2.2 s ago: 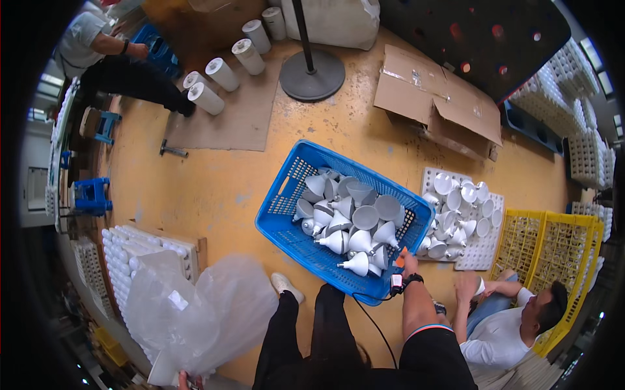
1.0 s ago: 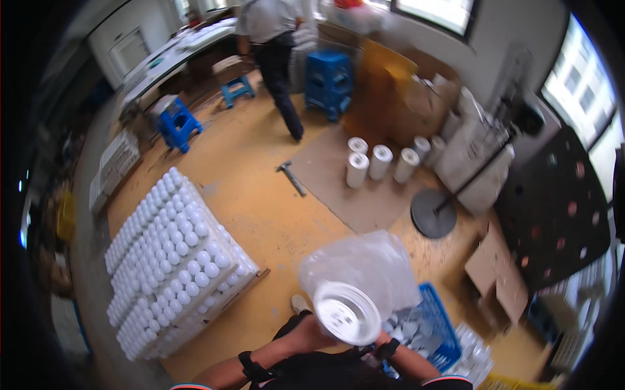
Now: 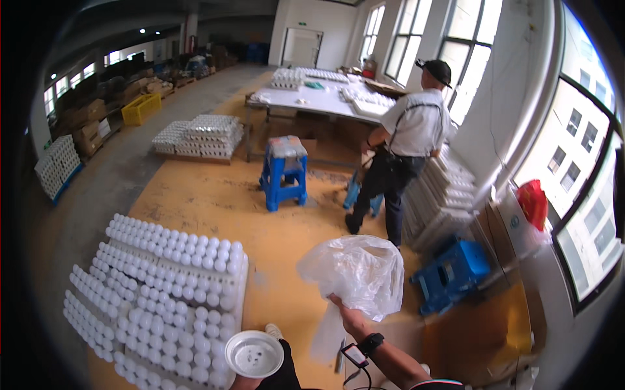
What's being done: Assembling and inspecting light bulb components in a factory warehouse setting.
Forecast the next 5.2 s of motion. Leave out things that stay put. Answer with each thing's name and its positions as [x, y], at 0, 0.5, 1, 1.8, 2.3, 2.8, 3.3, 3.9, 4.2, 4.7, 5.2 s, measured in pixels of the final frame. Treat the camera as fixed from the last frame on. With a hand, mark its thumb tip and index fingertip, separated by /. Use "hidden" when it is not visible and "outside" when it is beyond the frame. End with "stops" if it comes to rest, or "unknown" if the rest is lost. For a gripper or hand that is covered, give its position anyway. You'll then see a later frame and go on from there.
clear plastic bag: [353, 278] [257, 236] [246, 236] hidden hidden hidden hidden hidden hidden [250, 271] [250, 271]
white cone-shaped lamp housing: [254, 355] [265, 252] [235, 201] [210, 148] [231, 100] [264, 92] [284, 94] [280, 98] [282, 94] [309, 103] [307, 99]
left hand: [291, 383]/[284, 366] [255, 279]/[250, 271] [243, 235]/[237, 234] [210, 151]/[205, 149] [233, 108]/[230, 105] [263, 96]/[263, 95] [282, 96]/[283, 95] [277, 99]/[279, 98] [280, 97]/[281, 97] [306, 105]/[305, 105] [289, 103]/[291, 108]
right hand: [332, 297]/[333, 292] [249, 247]/[253, 250] [276, 196]/[271, 196] [279, 170]/[279, 174] [272, 135]/[272, 138] [299, 110]/[303, 111] [301, 112]/[306, 116] [298, 102]/[301, 105] [299, 100]/[302, 104] [301, 95]/[303, 100] [307, 87]/[307, 91]

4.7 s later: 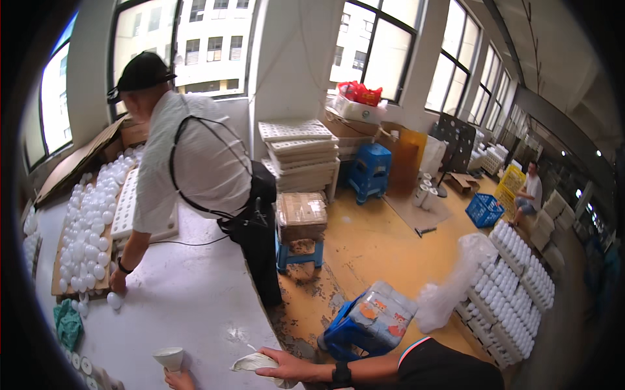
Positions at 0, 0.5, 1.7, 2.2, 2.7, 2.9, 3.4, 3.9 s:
white cone-shaped lamp housing: [170, 359] [186, 362] stops
white glue piping bag: [264, 367] [314, 343] [321, 319] [363, 310] [369, 306] [369, 311] [356, 321] [303, 362]
left hand: [181, 365]/[173, 369] [320, 379]/[317, 370] [321, 315]/[324, 316] [344, 322]/[330, 320] [360, 323]/[348, 321] [360, 329]/[351, 325] [370, 371]/[366, 374] outside
right hand: [256, 371]/[254, 362] [330, 321]/[320, 324] [339, 317]/[319, 335] [362, 304]/[347, 311] [352, 302]/[344, 306] [356, 305]/[344, 311] [349, 305]/[339, 317] [322, 377]/[307, 368]

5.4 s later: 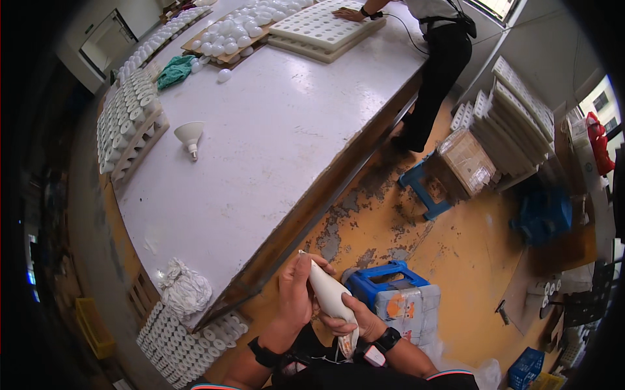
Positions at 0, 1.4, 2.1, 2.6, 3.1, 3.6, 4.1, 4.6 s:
white glue piping bag: [330, 294] [334, 302] [326, 295] [325, 287] [321, 269] [326, 266] [323, 276] [326, 286]
left hand: [302, 257]/[325, 266] [313, 265]/[325, 274] [316, 279]/[331, 276] [330, 286]/[352, 283] [346, 260]/[351, 261] [336, 254]/[338, 264] [334, 262]/[345, 265] [335, 271]/[350, 276]
right hand: [346, 293]/[318, 309] [345, 329]/[348, 335] [349, 322]/[351, 327] [333, 291]/[335, 291] [329, 285]/[336, 285] [325, 284]/[335, 290] [325, 300]/[333, 309] [323, 310]/[326, 321]

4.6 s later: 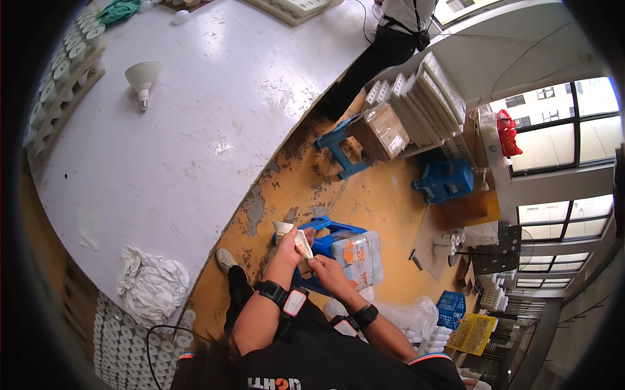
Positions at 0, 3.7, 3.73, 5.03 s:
left hand: [294, 226]/[309, 229] [162, 104]/[157, 95] [159, 102]/[152, 94] [298, 101]/[300, 83]
right hand: [311, 260]/[313, 272] [341, 228]/[342, 224] [341, 229]/[341, 224] [364, 258]/[360, 258]

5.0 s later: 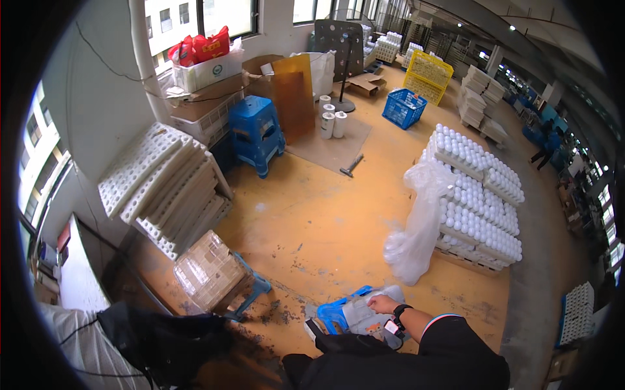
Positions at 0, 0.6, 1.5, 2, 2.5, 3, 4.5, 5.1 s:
blue plastic crate of lamp housings: [403, 108] [403, 108] [403, 108] [403, 108] [403, 108] [403, 108] [403, 106] [414, 85]
white cone-shaped lamp housing: hidden hidden hidden [258, 216] [348, 71] [408, 29] [394, 107] [421, 95]
left hand: [217, 384]/[199, 385] outside outside [267, 233]/[262, 235] [361, 80]/[359, 81] [415, 33]/[416, 35] [398, 110]/[396, 113] [422, 95]/[418, 99]
right hand: [370, 306]/[368, 306] [358, 281]/[357, 281] [357, 270]/[356, 271] [396, 235]/[395, 237] [412, 186]/[411, 189] [438, 165]/[436, 167] [414, 104]/[414, 106] [415, 78]/[413, 79]

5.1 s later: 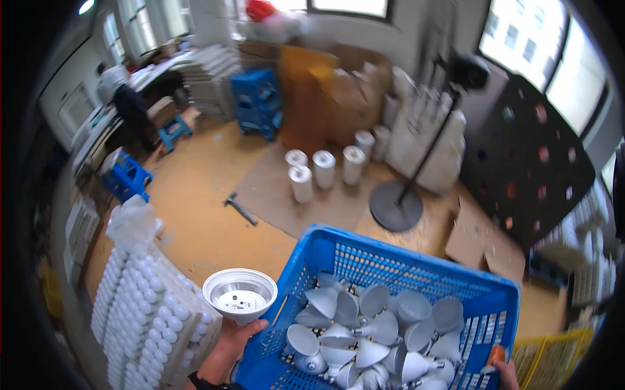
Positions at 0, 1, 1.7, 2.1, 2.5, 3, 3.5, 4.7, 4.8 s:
blue plastic crate of lamp housings: [379, 327] [158, 126] [142, 109] [122, 110] [108, 113] [100, 106] [99, 111] stops
white cone-shaped lamp housing: [240, 295] [76, 149] [97, 120] [81, 137] [77, 147] [78, 126] [72, 132] [71, 138] [72, 138]
left hand: [266, 322]/[256, 300] [89, 145]/[86, 146] [105, 119]/[103, 120] [90, 134]/[88, 139] [83, 147]/[85, 149] [83, 127]/[82, 133] [76, 133]/[76, 135] [76, 136]/[76, 141] [77, 136]/[76, 141]
right hand: [497, 359]/[496, 351] [257, 79]/[258, 85] [196, 80]/[197, 83] [156, 85]/[157, 87] [127, 91]/[129, 93] [120, 89]/[121, 90] [123, 90]/[124, 91] stops

